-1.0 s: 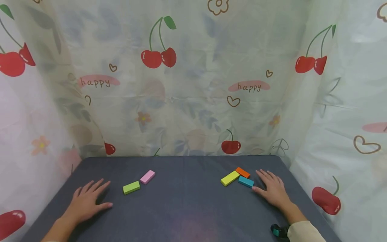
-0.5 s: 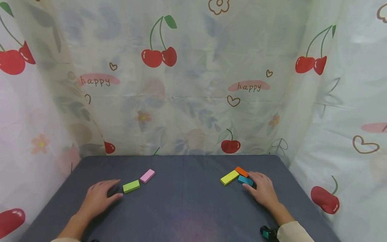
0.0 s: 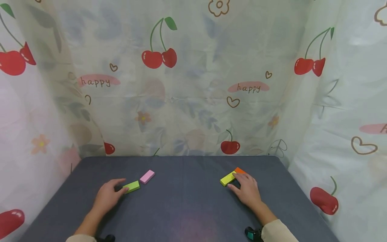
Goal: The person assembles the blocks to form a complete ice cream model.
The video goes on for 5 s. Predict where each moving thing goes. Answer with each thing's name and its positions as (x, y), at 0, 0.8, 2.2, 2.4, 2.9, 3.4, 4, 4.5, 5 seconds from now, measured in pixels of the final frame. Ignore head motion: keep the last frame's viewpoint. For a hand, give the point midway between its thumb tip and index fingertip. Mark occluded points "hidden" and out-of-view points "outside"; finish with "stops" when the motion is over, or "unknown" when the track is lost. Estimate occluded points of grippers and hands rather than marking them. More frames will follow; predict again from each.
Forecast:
light green block: (132, 187) (133, 187) (153, 185) (156, 185) (165, 185) (174, 185) (182, 184) (189, 186) (191, 187)
long yellow block: (229, 178) (224, 179) (209, 186) (206, 188) (203, 191) (201, 193) (195, 199) (191, 204) (192, 204)
left hand: (130, 182) (131, 185) (151, 183) (154, 183) (164, 182) (172, 182) (179, 182) (186, 184) (188, 185)
right hand: (230, 177) (223, 178) (208, 186) (206, 188) (202, 190) (200, 193) (195, 198) (191, 205) (191, 205)

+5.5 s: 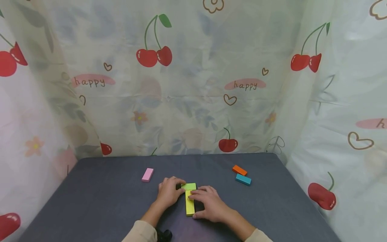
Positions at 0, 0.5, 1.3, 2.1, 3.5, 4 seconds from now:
orange block: (240, 170) (240, 170) (240, 170) (237, 169) (210, 170) (201, 173)
left hand: (186, 184) (190, 191) (192, 197) stops
right hand: (190, 203) (201, 191) (222, 174) (234, 172) (209, 174) (200, 177)

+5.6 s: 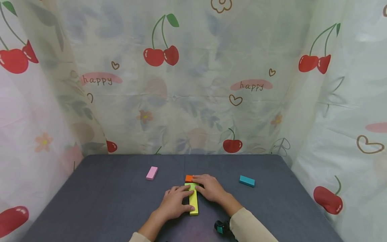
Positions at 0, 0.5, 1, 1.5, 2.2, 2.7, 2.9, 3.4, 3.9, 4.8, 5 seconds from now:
blue block: (247, 181) (247, 181) (247, 181) (247, 181) (247, 181) (244, 179) (243, 179) (244, 180) (239, 178) (224, 177) (221, 176)
right hand: (193, 180) (193, 181) (193, 182) (198, 176) (226, 176) (235, 178) (240, 178) (245, 179) (240, 179) (225, 177) (222, 177)

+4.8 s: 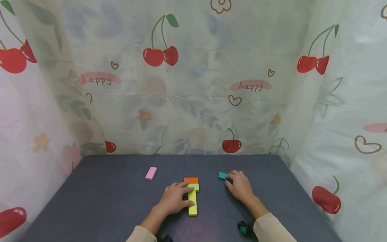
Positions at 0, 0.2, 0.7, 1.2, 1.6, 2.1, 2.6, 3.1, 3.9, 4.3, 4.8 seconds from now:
blue block: (224, 177) (220, 176) (213, 177) (205, 176) (199, 175) (194, 174) (190, 175) stops
right hand: (224, 177) (221, 177) (214, 177) (206, 177) (200, 176) (196, 176) (194, 175) (194, 176) (190, 185) stops

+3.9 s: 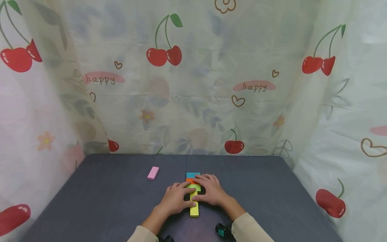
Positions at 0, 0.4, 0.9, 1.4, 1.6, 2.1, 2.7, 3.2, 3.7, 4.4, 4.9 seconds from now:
pink block: (153, 173) (153, 173) (153, 173) (155, 172) (154, 172) (157, 169) (167, 166) (180, 166) (188, 168) (192, 168) (192, 169)
left hand: (196, 193) (196, 193) (177, 183) (160, 176) (159, 177) (162, 176) (170, 172) (182, 173) (188, 175) (191, 175) (191, 176)

